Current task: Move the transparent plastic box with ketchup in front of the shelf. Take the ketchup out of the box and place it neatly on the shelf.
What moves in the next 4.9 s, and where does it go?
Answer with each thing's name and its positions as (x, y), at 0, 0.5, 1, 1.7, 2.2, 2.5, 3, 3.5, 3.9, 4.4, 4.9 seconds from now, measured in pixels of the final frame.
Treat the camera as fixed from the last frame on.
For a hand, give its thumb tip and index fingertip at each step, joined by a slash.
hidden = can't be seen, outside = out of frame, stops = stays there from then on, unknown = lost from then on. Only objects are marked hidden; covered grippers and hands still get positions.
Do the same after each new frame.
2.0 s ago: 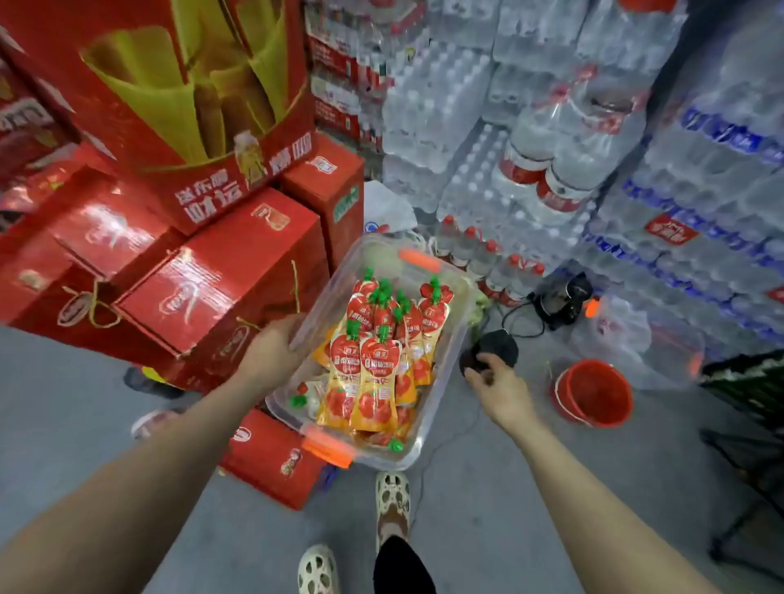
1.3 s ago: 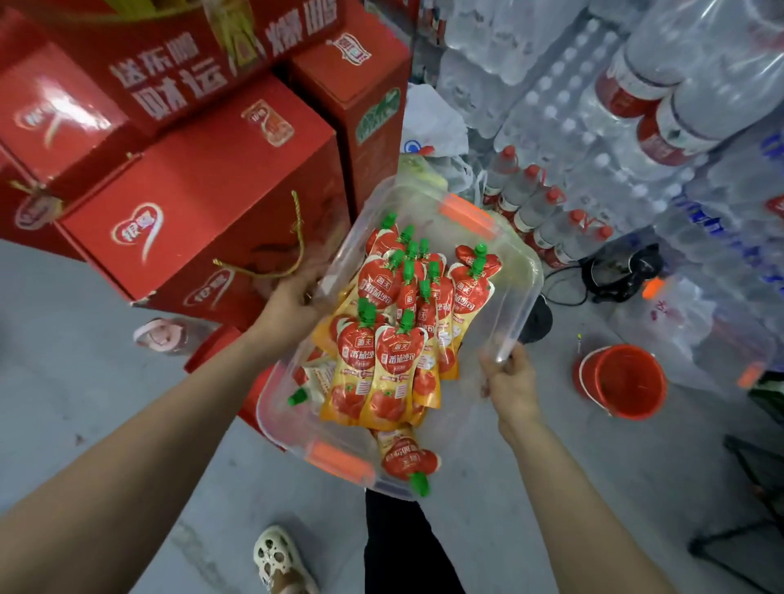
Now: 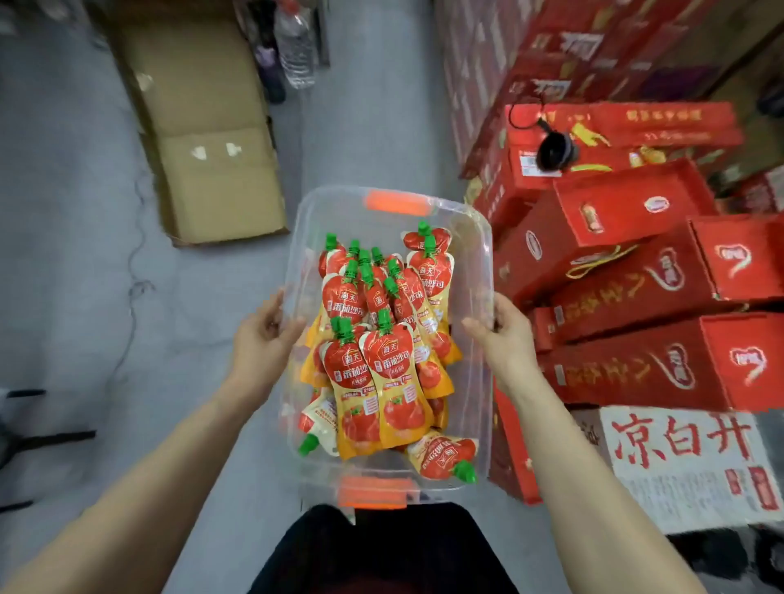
transparent plastic box with orange latches: (388, 345) (339, 109) outside outside outside outside outside outside outside outside outside
red ketchup pouch with green cap: (352, 392) (352, 392) (352, 392) (352, 392) (352, 392) (352, 392) (352, 392) (352, 392) (352, 392) outside outside
red ketchup pouch with green cap: (396, 381) (396, 381) (396, 381) (396, 381) (396, 381) (396, 381) (396, 381) (396, 381) (396, 381) outside outside
left hand: (304, 317)/(297, 287) (258, 38)/(244, 24) outside outside outside outside outside outside outside outside outside
right hand: (464, 323)/(475, 298) (398, 55)/(417, 44) outside outside outside outside outside outside outside outside outside

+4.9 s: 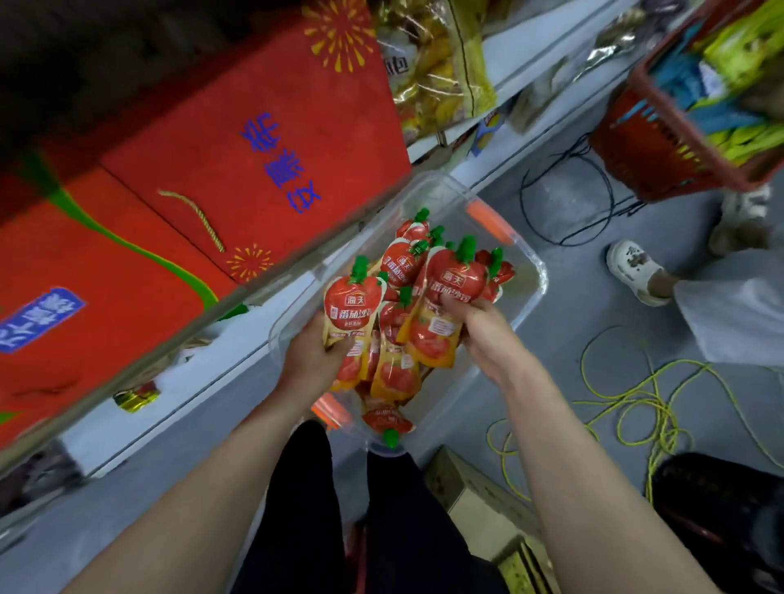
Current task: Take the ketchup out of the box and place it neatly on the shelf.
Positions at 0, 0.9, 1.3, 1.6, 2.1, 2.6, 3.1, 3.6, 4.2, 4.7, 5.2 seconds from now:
red ketchup pouch with green cap: (350, 325) outside hidden hidden hidden hidden hidden hidden hidden hidden hidden
red ketchup pouch with green cap: (442, 304) outside hidden hidden hidden hidden hidden hidden hidden hidden hidden

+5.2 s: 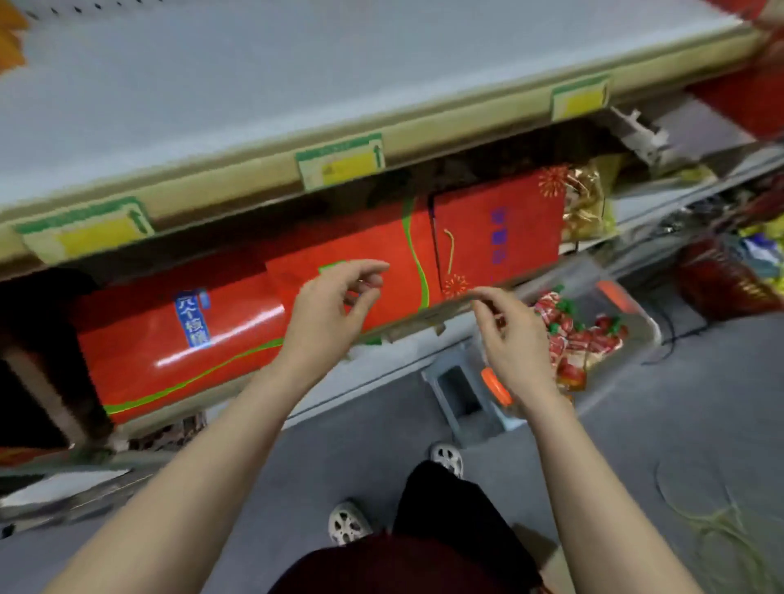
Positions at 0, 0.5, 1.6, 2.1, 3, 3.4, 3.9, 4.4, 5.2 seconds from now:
red ketchup pouch with green cap: hidden (558, 325) (543, 336) (514, 310) outside outside outside outside outside
red ketchup pouch with green cap: hidden (554, 360) (578, 342) (557, 296) outside outside outside outside outside
left hand: (373, 295)/(387, 269) (530, 345)/(533, 319) (539, 340)/(520, 331) (498, 308)/(490, 295) outside outside outside outside outside
right hand: (479, 304)/(468, 292) (556, 357)/(567, 350) (575, 332)/(581, 330) (556, 280)/(550, 280) outside outside outside outside outside

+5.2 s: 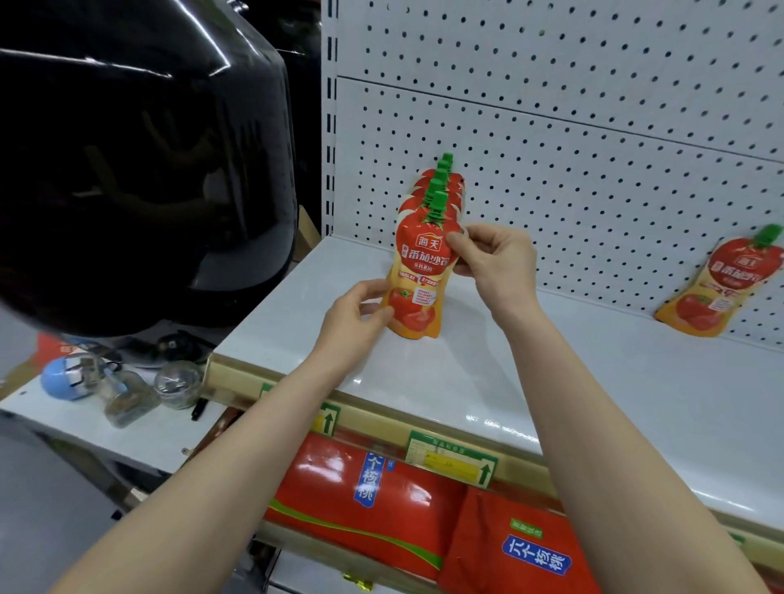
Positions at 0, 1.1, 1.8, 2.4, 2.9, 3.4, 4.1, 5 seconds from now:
red ketchup pouch with green cap: hidden hidden outside outside outside outside outside (520, 324)
red ketchup pouch with green cap: hidden hidden outside outside outside outside outside (536, 254)
left hand: (390, 304)/(389, 282) (433, 377)/(444, 352) outside outside outside outside outside (509, 318)/(505, 303)
right hand: (451, 234)/(445, 239) (546, 373)/(538, 360) outside outside outside outside outside (552, 222)/(551, 243)

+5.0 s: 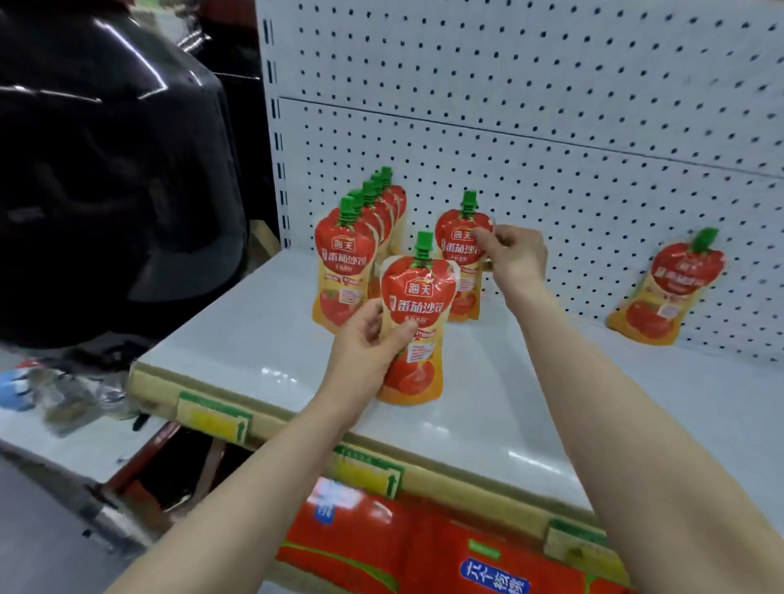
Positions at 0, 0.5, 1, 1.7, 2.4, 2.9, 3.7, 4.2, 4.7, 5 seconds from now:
red ketchup pouch with green cap: (414, 327) (437, 312) (438, 307) (441, 256) (434, 253) (436, 239) stops
red ketchup pouch with green cap: (461, 261) (445, 232) (456, 210) stops
left hand: (414, 322)/(412, 308) (440, 301)/(436, 284) (444, 294)/(443, 282) (444, 304)/(425, 275) (436, 300)/(421, 273) (461, 338)/(468, 314) outside outside outside outside
right hand: (476, 229)/(475, 250) (460, 212)/(460, 233) (471, 231)/(463, 254) (463, 219)/(465, 215) (455, 215)/(457, 211) (543, 333)/(533, 322) outside outside outside outside

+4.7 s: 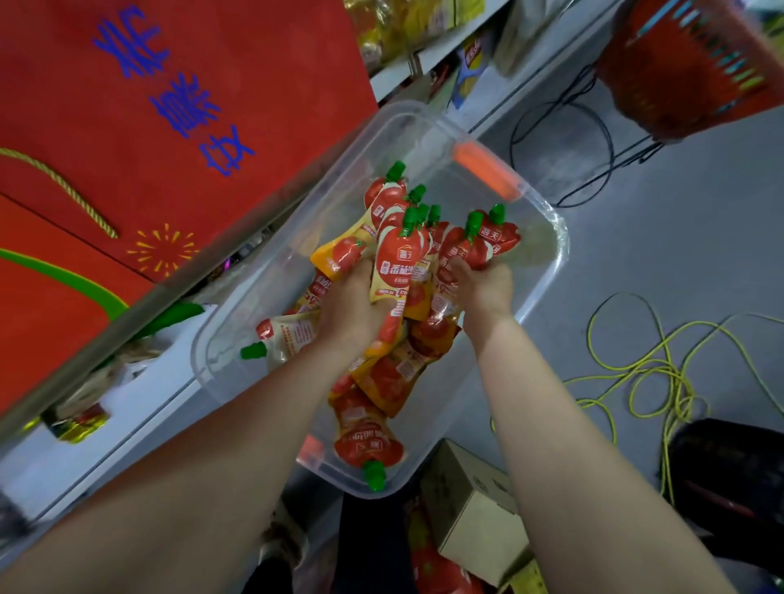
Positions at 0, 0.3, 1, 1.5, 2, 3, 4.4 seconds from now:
red ketchup pouch with green cap: (392, 282) (349, 319) hidden hidden hidden hidden hidden
red ketchup pouch with green cap: (453, 272) (439, 289) hidden hidden hidden hidden hidden
left hand: (396, 295)/(380, 261) (356, 338)/(342, 294) unknown
right hand: (448, 258)/(450, 255) (432, 249)/(442, 245) unknown

